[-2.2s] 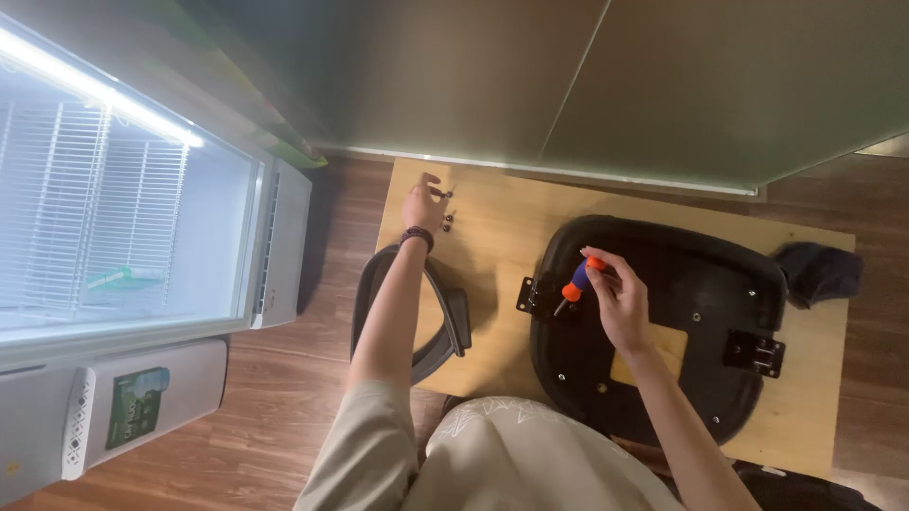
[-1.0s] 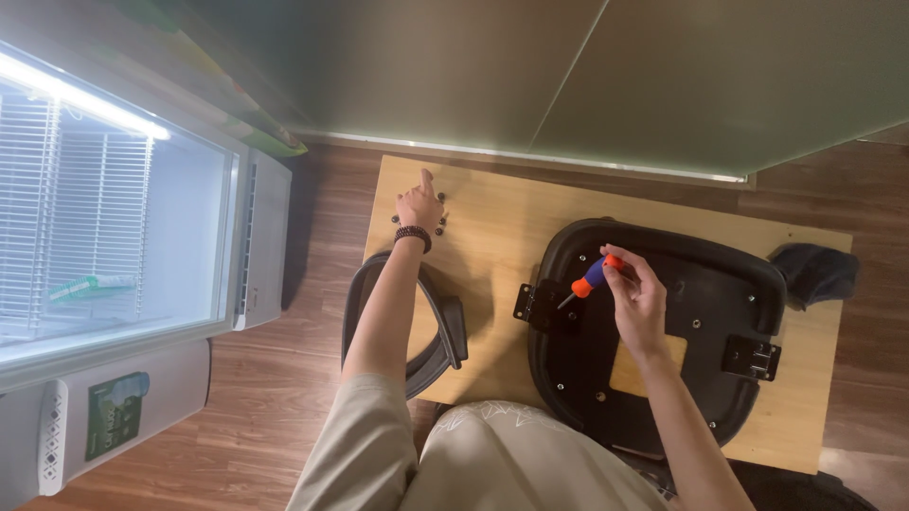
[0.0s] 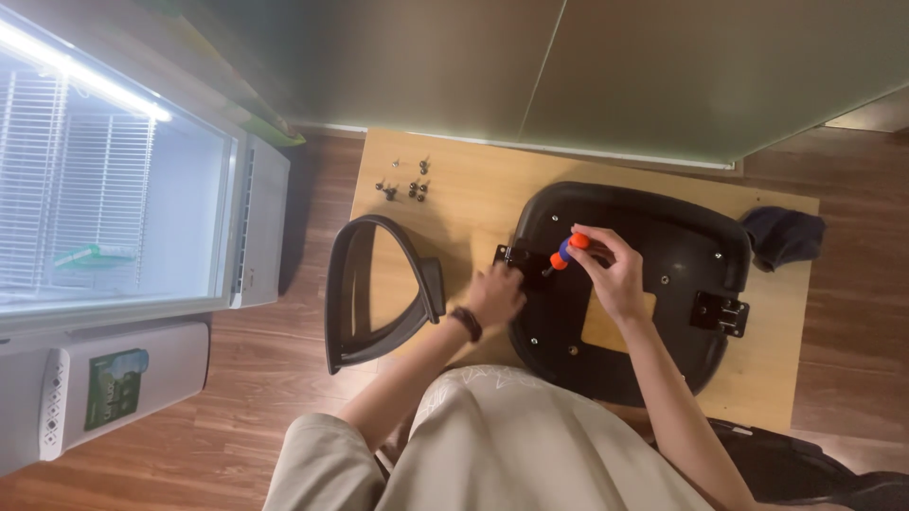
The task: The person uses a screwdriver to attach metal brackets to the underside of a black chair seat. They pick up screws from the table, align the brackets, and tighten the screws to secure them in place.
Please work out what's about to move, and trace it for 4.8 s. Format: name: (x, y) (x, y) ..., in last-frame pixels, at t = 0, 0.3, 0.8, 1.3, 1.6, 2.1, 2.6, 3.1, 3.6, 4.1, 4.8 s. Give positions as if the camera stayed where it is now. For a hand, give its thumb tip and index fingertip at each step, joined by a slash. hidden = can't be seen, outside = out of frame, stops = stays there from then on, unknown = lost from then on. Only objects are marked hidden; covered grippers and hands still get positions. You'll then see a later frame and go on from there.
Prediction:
orange and blue screwdriver: (565, 253) (569, 268) (574, 279) (559, 288) (556, 292) (556, 289) (560, 292) stops
left hand: (523, 297)/(515, 278) (547, 372)/(548, 310) (548, 379)/(551, 317) stops
right hand: (570, 249)/(574, 227) (575, 261)/(580, 242) (578, 272)/(584, 252) (548, 290)/(565, 274) (554, 294)/(549, 274) (549, 289)/(547, 265) (553, 291)/(554, 269) (571, 276)/(566, 258) (566, 278)/(569, 261) (570, 276)/(575, 261) (562, 276)/(567, 263)

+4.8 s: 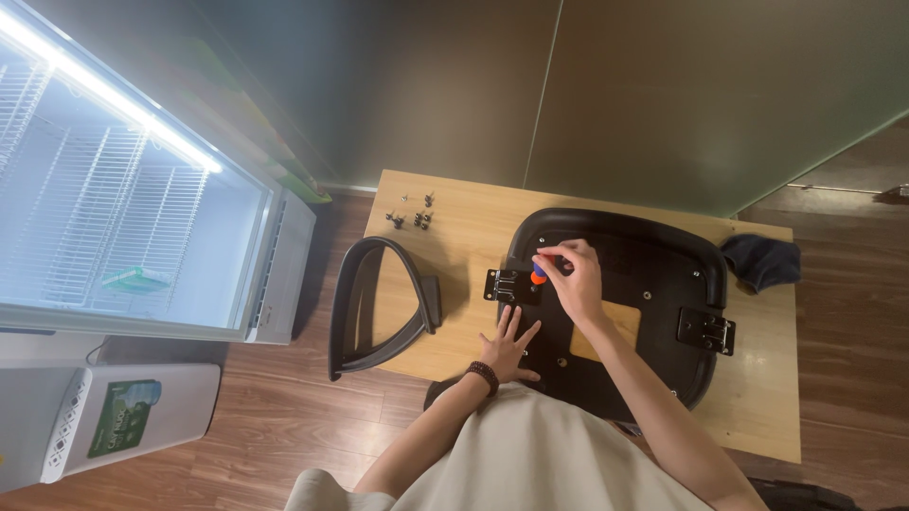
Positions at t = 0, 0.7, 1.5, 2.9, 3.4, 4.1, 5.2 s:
right hand: (536, 260)/(541, 250) (544, 252)/(538, 239) (546, 256)/(544, 240) stops

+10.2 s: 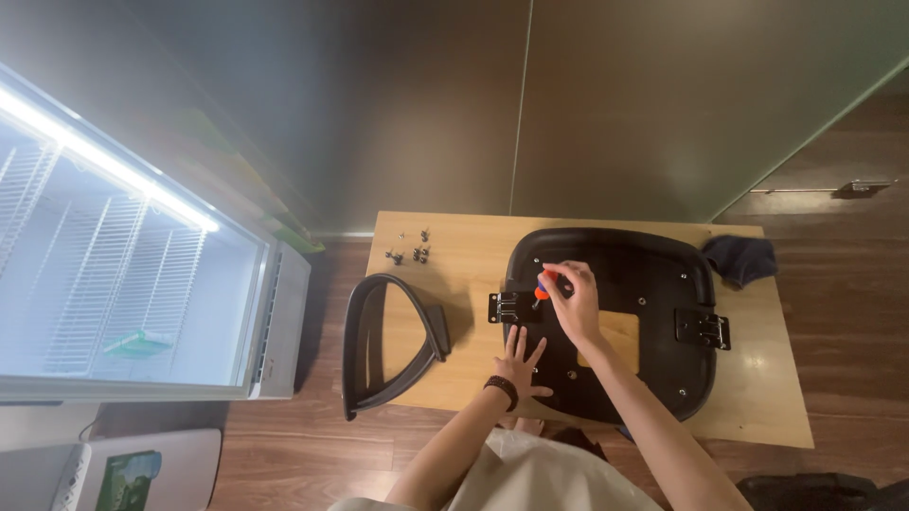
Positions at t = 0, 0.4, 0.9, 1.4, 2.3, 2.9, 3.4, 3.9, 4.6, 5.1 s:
left hand: (551, 396)/(544, 338) (546, 402)/(544, 341) (544, 401)/(545, 342) (554, 390)/(541, 338) (549, 358)/(539, 321) (549, 369)/(538, 325) (545, 383)/(538, 326) stops
right hand: (544, 276)/(546, 265) (545, 280)/(543, 266) (548, 283)/(550, 274) (556, 282)/(555, 270) (548, 292)/(549, 283) (545, 286)/(542, 271) (552, 282)/(547, 270) (548, 284)/(541, 271) (553, 281)/(549, 268) (542, 285)/(541, 270)

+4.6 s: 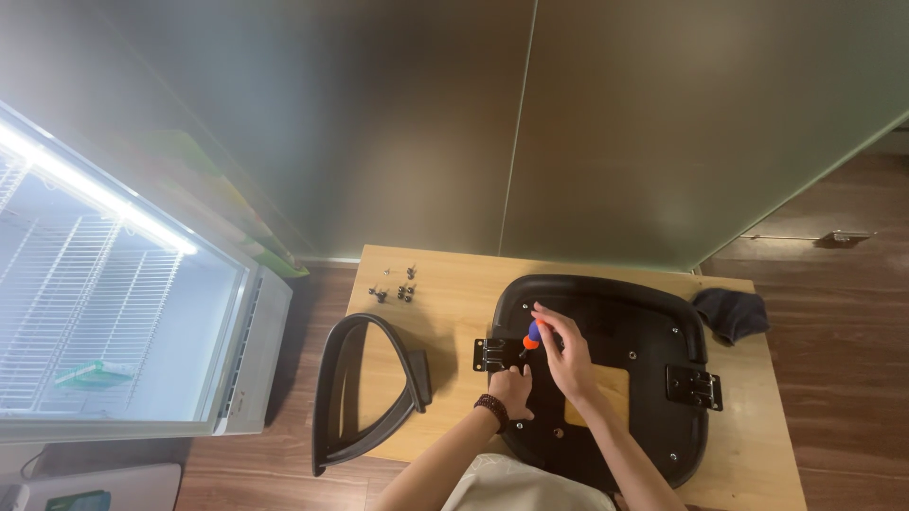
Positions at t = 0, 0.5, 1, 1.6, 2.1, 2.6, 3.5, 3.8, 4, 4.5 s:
orange and blue screwdriver: (534, 335) (529, 337) (530, 337) (533, 333) (535, 336) (533, 343) (554, 295) (553, 306) (530, 329) (507, 325)
black metal bracket: (498, 355) (498, 355) (498, 355) (498, 355) (498, 355) (498, 355) (498, 355) (498, 355) (498, 355) (457, 335)
left hand: (531, 420)/(525, 363) (533, 421)/(526, 364) (534, 421)/(528, 364) (532, 415)/(527, 362) (517, 367)/(515, 357) (525, 355)/(522, 338) (526, 354)/(520, 346) (500, 333)/(494, 328) (455, 313)/(451, 307) (451, 318)/(447, 318)
right hand: (539, 326)/(535, 312) (527, 329)/(527, 314) (532, 329)/(528, 317) (538, 325)/(531, 312) (533, 337)/(531, 317) (530, 348)/(527, 323) (567, 300)/(570, 270) (562, 307)/(565, 279) (536, 327)/(536, 301) (512, 318)/(510, 300)

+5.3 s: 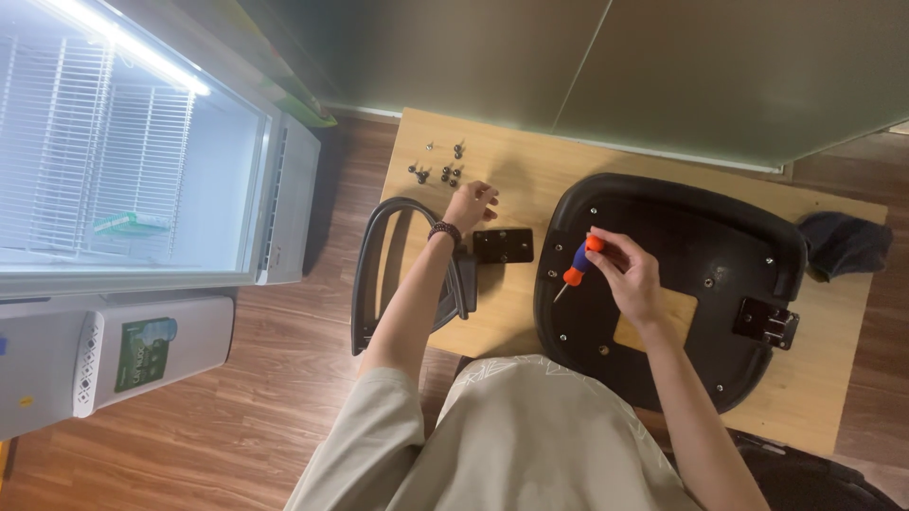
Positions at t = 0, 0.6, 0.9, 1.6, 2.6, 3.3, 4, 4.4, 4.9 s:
orange and blue screwdriver: (579, 263) (579, 249) (576, 246) (580, 251) (586, 271) (581, 279) (623, 293) (785, 348) (869, 348)
black metal bracket: (503, 246) (503, 246) (503, 246) (510, 247) (410, 264) (409, 262) (414, 273) stops
left hand: (494, 191)/(496, 192) (469, 147)/(467, 147) (472, 152)/(476, 154) (506, 279)/(516, 222) (429, 276)/(396, 260) (427, 273)/(390, 257) (556, 302)/(557, 289) (683, 388)/(708, 360) (686, 380)/(711, 347)
right hand: (589, 254)/(592, 230) (589, 242)/(593, 220) (586, 241)/(589, 218) (589, 246)/(591, 224) (603, 260)/(608, 237) (596, 270)/(601, 243) (637, 289)/(651, 260) (786, 344)/(817, 340) (874, 344)/(884, 335)

